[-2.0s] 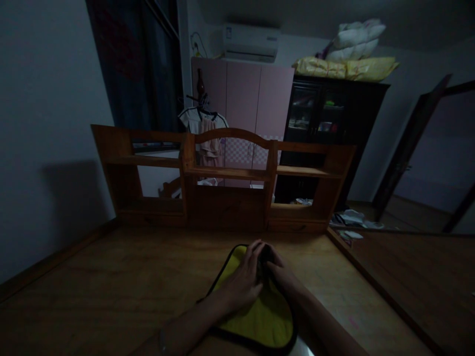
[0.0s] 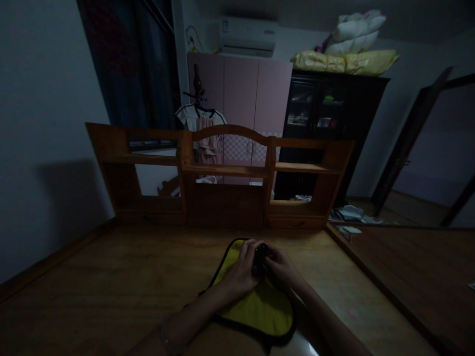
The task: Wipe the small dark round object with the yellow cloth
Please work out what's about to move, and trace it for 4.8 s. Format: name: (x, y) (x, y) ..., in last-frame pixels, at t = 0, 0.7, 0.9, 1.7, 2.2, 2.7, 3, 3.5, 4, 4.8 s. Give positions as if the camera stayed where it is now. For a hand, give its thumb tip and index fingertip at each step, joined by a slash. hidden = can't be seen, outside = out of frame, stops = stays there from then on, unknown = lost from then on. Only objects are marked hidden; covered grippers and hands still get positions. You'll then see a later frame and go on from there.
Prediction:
small dark round object: (258, 260) (259, 262) (257, 260) (259, 262) (261, 263) (257, 263) (257, 261) (254, 250) stops
left hand: (259, 273)/(264, 243) (260, 274)/(264, 245) (260, 273)/(261, 244) (265, 278)/(265, 246) (266, 278)/(268, 247) (264, 277)/(261, 250) (266, 276)/(258, 248) (264, 265)/(250, 242) (265, 267)/(251, 233) (266, 269)/(253, 233)
right hand: (263, 257)/(257, 250) (264, 252)/(261, 253) (262, 254)/(258, 251) (263, 255)/(257, 246) (267, 252)/(263, 252) (262, 253)/(258, 250) (264, 255)/(257, 251) (269, 244)/(261, 247) (268, 249)/(259, 251) (268, 248)/(261, 243)

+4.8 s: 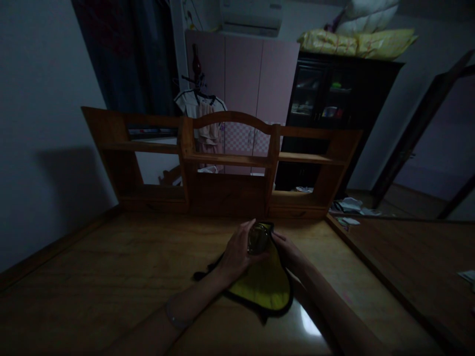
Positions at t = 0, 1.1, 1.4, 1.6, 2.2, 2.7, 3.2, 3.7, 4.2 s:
right hand: (270, 236)/(263, 231) (269, 236)/(259, 240) (269, 237)/(261, 244) (269, 235)/(263, 245) (268, 241)/(262, 240) (269, 239)/(263, 241) (272, 245)/(265, 242) (269, 238)/(263, 235) (268, 233)/(264, 234)

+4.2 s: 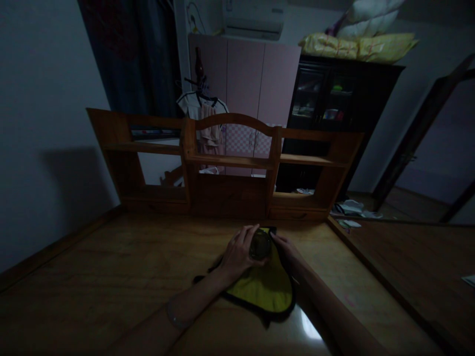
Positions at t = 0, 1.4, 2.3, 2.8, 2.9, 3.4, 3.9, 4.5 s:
small dark round object: (260, 245) (260, 248) (259, 250) (259, 245) (258, 244) (254, 238) (260, 245) (256, 241)
left hand: (266, 260)/(260, 226) (268, 262)/(262, 232) (265, 262)/(261, 232) (268, 258)/(259, 228) (268, 257)/(257, 227) (258, 251)/(254, 223) (258, 253)/(265, 231) (262, 253)/(255, 225)
right hand: (269, 234)/(265, 236) (269, 238)/(263, 234) (263, 243)/(261, 234) (274, 235)/(266, 238) (274, 237)/(267, 237) (263, 243)/(258, 236) (265, 242)/(260, 232) (266, 237)/(262, 244)

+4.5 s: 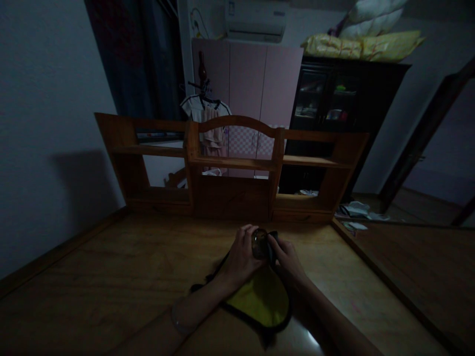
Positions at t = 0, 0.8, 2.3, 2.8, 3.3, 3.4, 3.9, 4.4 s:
yellow cloth with dark edging: (260, 292) (260, 284) (264, 285) (264, 284) (265, 282) (265, 285) (258, 289) (263, 283)
left hand: (265, 256)/(259, 228) (265, 263)/(273, 234) (267, 263)/(272, 233) (265, 260)/(268, 234) (260, 261)/(267, 232) (259, 262)/(266, 232) (257, 252)/(258, 226) (262, 252)/(258, 227)
right hand: (270, 239)/(265, 246) (273, 244)/(269, 238) (275, 243)/(270, 237) (272, 245)/(269, 239) (271, 242)/(267, 237) (269, 242)/(264, 240) (266, 243)/(260, 238) (274, 236)/(267, 233)

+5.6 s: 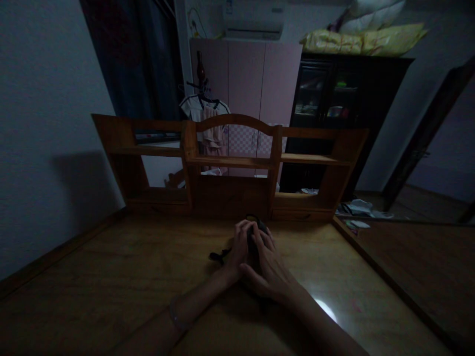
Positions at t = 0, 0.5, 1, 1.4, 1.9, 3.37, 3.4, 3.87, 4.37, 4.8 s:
small dark round object: hidden hidden (250, 237) hidden hidden hidden hidden hidden hidden (252, 249)
yellow cloth with dark edging: (255, 261) (249, 261) (252, 263) (252, 261) (251, 258) (249, 241) (249, 241) (250, 245) (252, 247) (252, 258)
right hand: (245, 264)/(255, 227) (249, 255)/(249, 227) (252, 252)/(254, 227) (246, 259)/(252, 227) (247, 260)/(251, 227) (249, 255)/(252, 222) (249, 254)/(252, 221) (244, 263)/(252, 225) (246, 259)/(248, 228) (253, 253)/(250, 234)

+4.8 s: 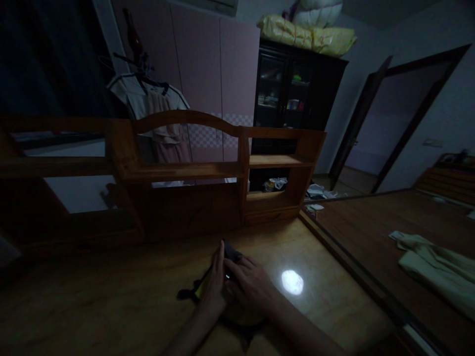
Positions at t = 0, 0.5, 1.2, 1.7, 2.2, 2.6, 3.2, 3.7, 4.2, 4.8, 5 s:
left hand: (235, 271)/(221, 245) (230, 266)/(225, 243) (230, 265)/(224, 244) (227, 267)/(225, 245) (238, 281)/(227, 250) (229, 274)/(225, 245) (230, 272)/(226, 245) (228, 272)/(225, 245) (230, 273)/(227, 247) (226, 271)/(225, 247) (224, 272)/(225, 247)
right hand: (230, 286)/(225, 262) (224, 310)/(217, 275) (229, 290)/(220, 265) (229, 287)/(223, 259) (227, 292)/(226, 254) (230, 288)/(227, 256) (227, 286)/(224, 258) (235, 277)/(233, 251) (230, 287)/(229, 254) (230, 292)/(228, 258) (230, 291)/(231, 255)

